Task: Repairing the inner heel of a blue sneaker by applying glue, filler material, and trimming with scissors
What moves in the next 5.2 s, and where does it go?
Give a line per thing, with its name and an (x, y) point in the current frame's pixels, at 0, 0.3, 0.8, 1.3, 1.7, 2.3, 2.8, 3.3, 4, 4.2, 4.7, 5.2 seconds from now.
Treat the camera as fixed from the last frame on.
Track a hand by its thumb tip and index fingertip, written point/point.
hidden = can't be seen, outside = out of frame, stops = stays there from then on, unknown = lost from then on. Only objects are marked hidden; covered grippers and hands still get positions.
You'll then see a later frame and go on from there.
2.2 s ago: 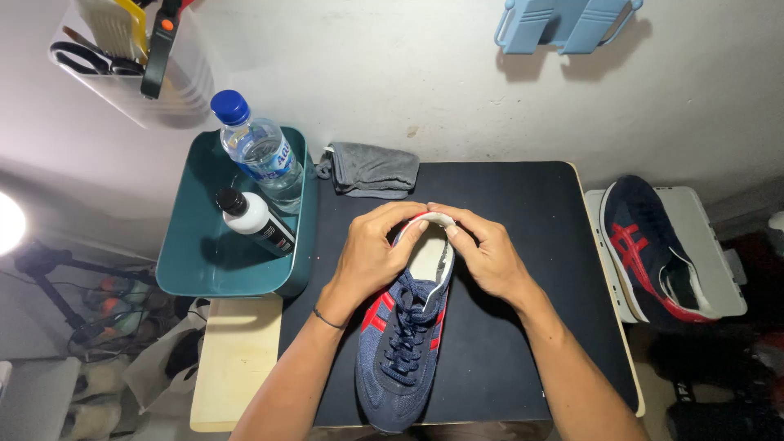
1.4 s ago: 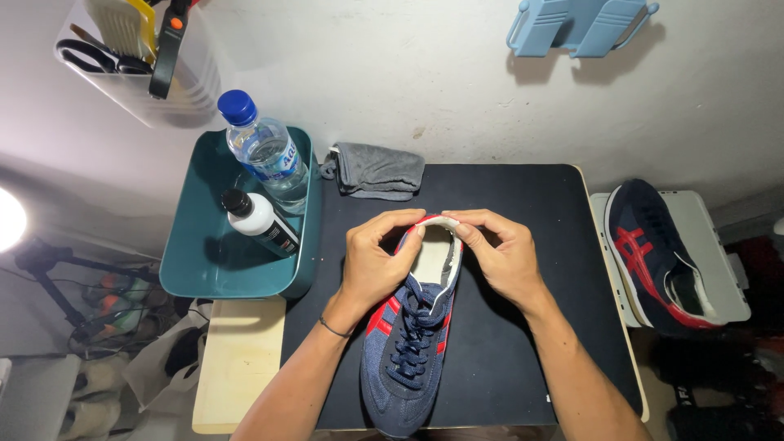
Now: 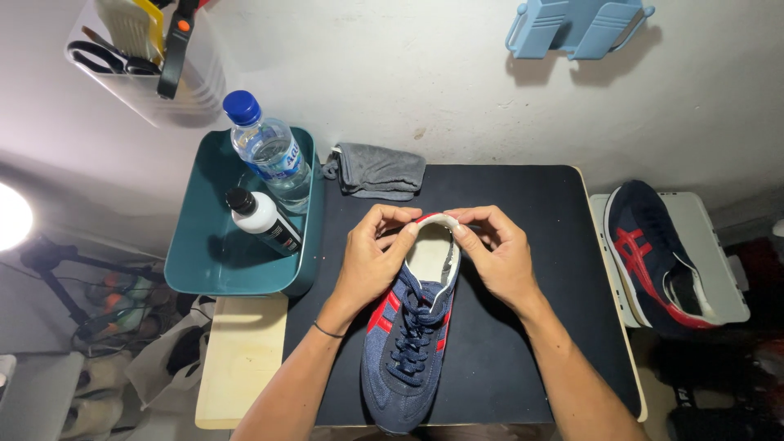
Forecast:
navy sneaker with red stripes: (412, 322) (412, 327) (404, 347) (412, 308) (412, 308) (412, 308) (412, 308) (412, 308) (424, 316) (421, 313) (429, 294) (478, 249)
small black-handled scissors: (108, 60) (108, 60) (108, 60) (108, 60) (91, 60) (29, 27) (302, 135) (423, 207) (479, 185) (486, 180) (491, 192) (525, 196)
left hand: (415, 228)/(410, 222) (410, 248)/(407, 231) (359, 237)/(370, 253) (319, 250)/(322, 251) (287, 260)/(288, 235) (215, 259)/(223, 226) (298, 227)/(323, 196) (389, 202)/(408, 199) (442, 215)/(438, 207) (428, 208)/(428, 203) (395, 194)/(394, 203) (398, 209)/(394, 216)
right hand: (449, 225)/(453, 220) (437, 235)/(441, 221) (371, 249)/(381, 268) (138, 152)/(120, 153) (77, 44)/(89, 59) outside (330, 94)/(317, 91) (450, 209)/(439, 191) (476, 207)/(481, 198) (482, 194)/(480, 201) (487, 208)/(482, 219) (526, 212)/(522, 222)

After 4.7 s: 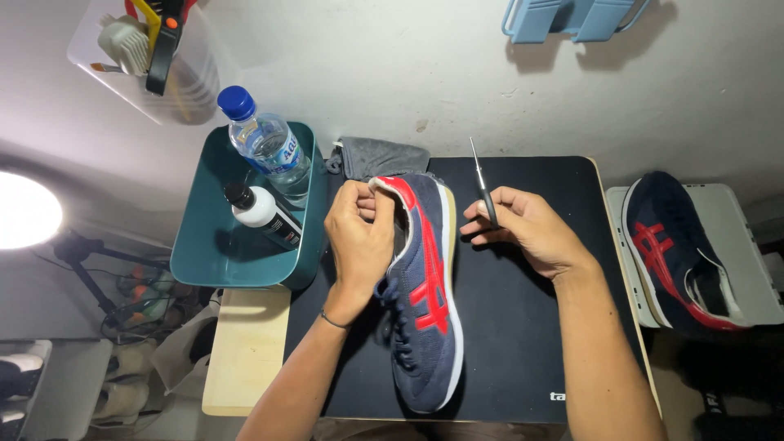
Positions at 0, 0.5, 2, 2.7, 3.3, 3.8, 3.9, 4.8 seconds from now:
navy sneaker with red stripes: (420, 292) (472, 246) (460, 256) (485, 250) stops
small black-handled scissors: (483, 187) (519, 191) (512, 208) (452, 326) (450, 310) (447, 305) stops
left hand: (378, 190)/(379, 199) (382, 205)/(379, 212) (410, 309)/(370, 271) (403, 301)/(381, 236) (398, 301)/(372, 230) (392, 291)/(374, 224) stops
right hand: (474, 204)/(472, 215) (517, 208)/(514, 218) (496, 211)/(520, 216) (459, 352)/(478, 328) (456, 334)/(476, 320) (453, 328)/(472, 316) (455, 327)/(472, 317) (457, 318)/(479, 316)

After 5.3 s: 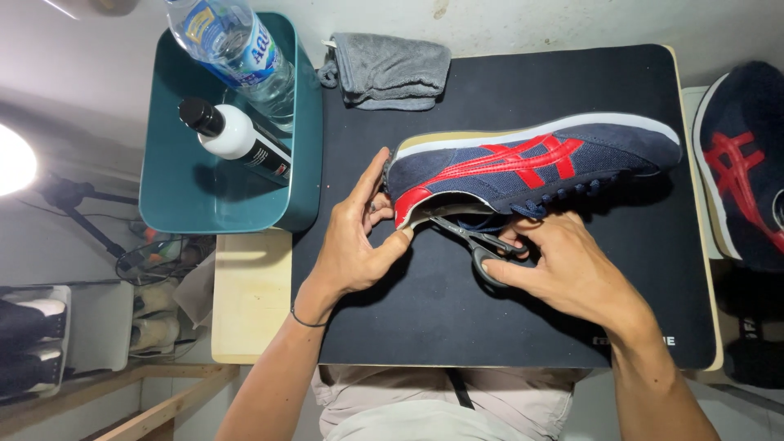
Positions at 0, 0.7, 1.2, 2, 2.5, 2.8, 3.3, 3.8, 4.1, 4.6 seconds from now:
small black-handled scissors: (478, 244) (471, 242) (471, 242) (466, 241) (472, 243) (509, 269) (543, 242) (543, 251) stops
right hand: (489, 264)/(519, 258) (482, 262)/(516, 259) (479, 268)/(508, 263) (472, 264)/(498, 258) (478, 267)/(502, 266) (530, 289)/(532, 267) (557, 258)/(562, 249) (445, 219)/(430, 211) (447, 214)/(438, 217) (449, 213)/(433, 205)

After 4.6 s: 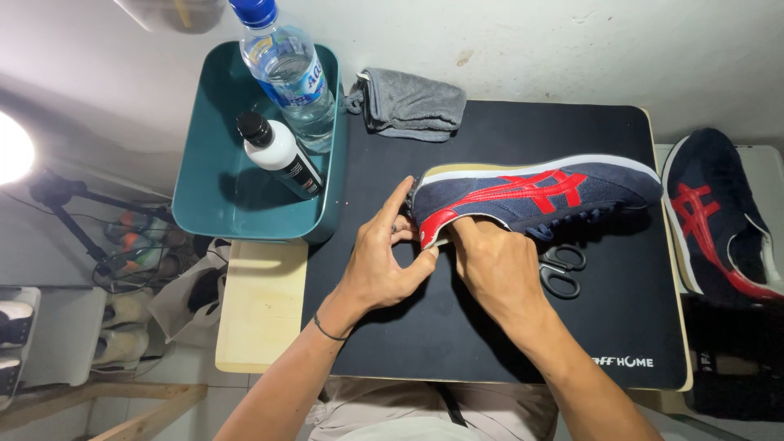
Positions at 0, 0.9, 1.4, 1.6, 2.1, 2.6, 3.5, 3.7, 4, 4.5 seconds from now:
right hand: (467, 234)/(452, 225) (463, 242)/(454, 244) (463, 242)/(456, 243) (465, 239)/(452, 235) (454, 238)/(457, 240) (456, 232)/(457, 244) (458, 263)/(438, 229) (474, 255)/(453, 229) (474, 259)/(450, 234) (476, 262)/(456, 240)

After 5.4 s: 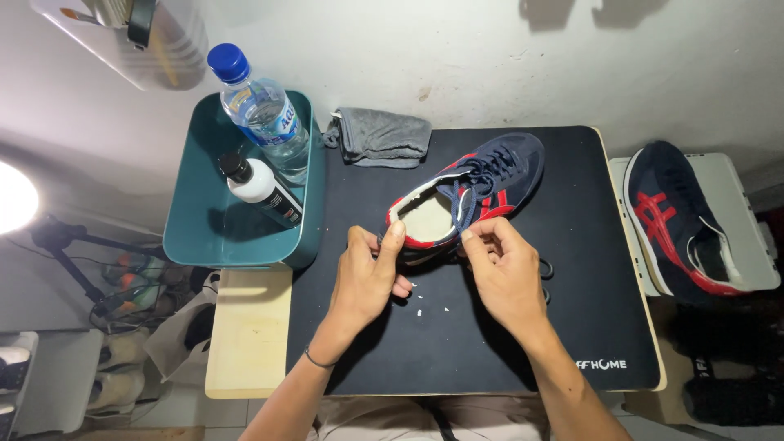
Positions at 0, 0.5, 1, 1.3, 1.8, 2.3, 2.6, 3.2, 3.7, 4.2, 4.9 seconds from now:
navy sneaker with red stripes: (468, 196) (459, 194) (463, 199) (463, 199) (472, 188) (470, 176) stops
left hand: (399, 222)/(386, 251) (388, 218)/(376, 218) (373, 209)/(369, 204) (397, 203)/(394, 195) (411, 209)/(404, 205) (403, 209)/(409, 206) (412, 199)/(420, 200) (412, 199)/(417, 203) (420, 207)/(421, 204) (413, 204)/(416, 202) (413, 203)/(416, 202)
right hand: (468, 235)/(468, 236) (568, 332)/(609, 357) (695, 347)/(685, 339) (609, 295)/(596, 283) (471, 202)/(456, 191) (424, 205)/(413, 205) (440, 196)/(425, 202) (424, 202)/(422, 215) (426, 205)/(418, 214) (423, 202)/(418, 217) (426, 204)/(418, 210)

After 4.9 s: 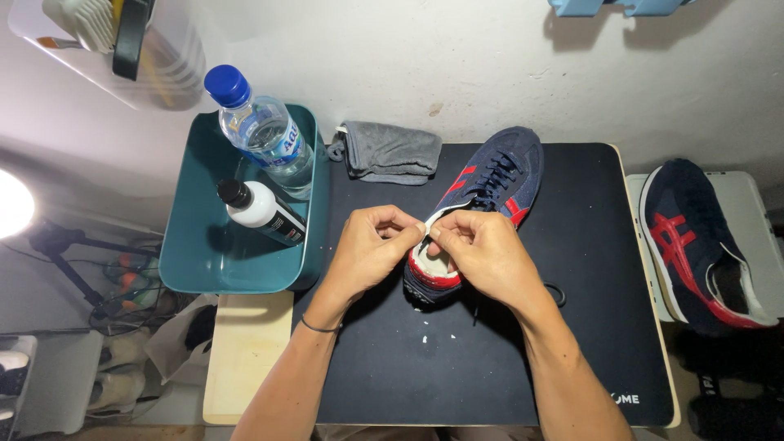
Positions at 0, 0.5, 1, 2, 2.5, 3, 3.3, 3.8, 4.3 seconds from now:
right hand: (435, 233)/(426, 239) (430, 231)/(425, 241) (428, 237)/(423, 240) (425, 241)/(420, 247) (429, 241)/(420, 249) (430, 241)/(424, 251) (425, 246)/(426, 257) stops

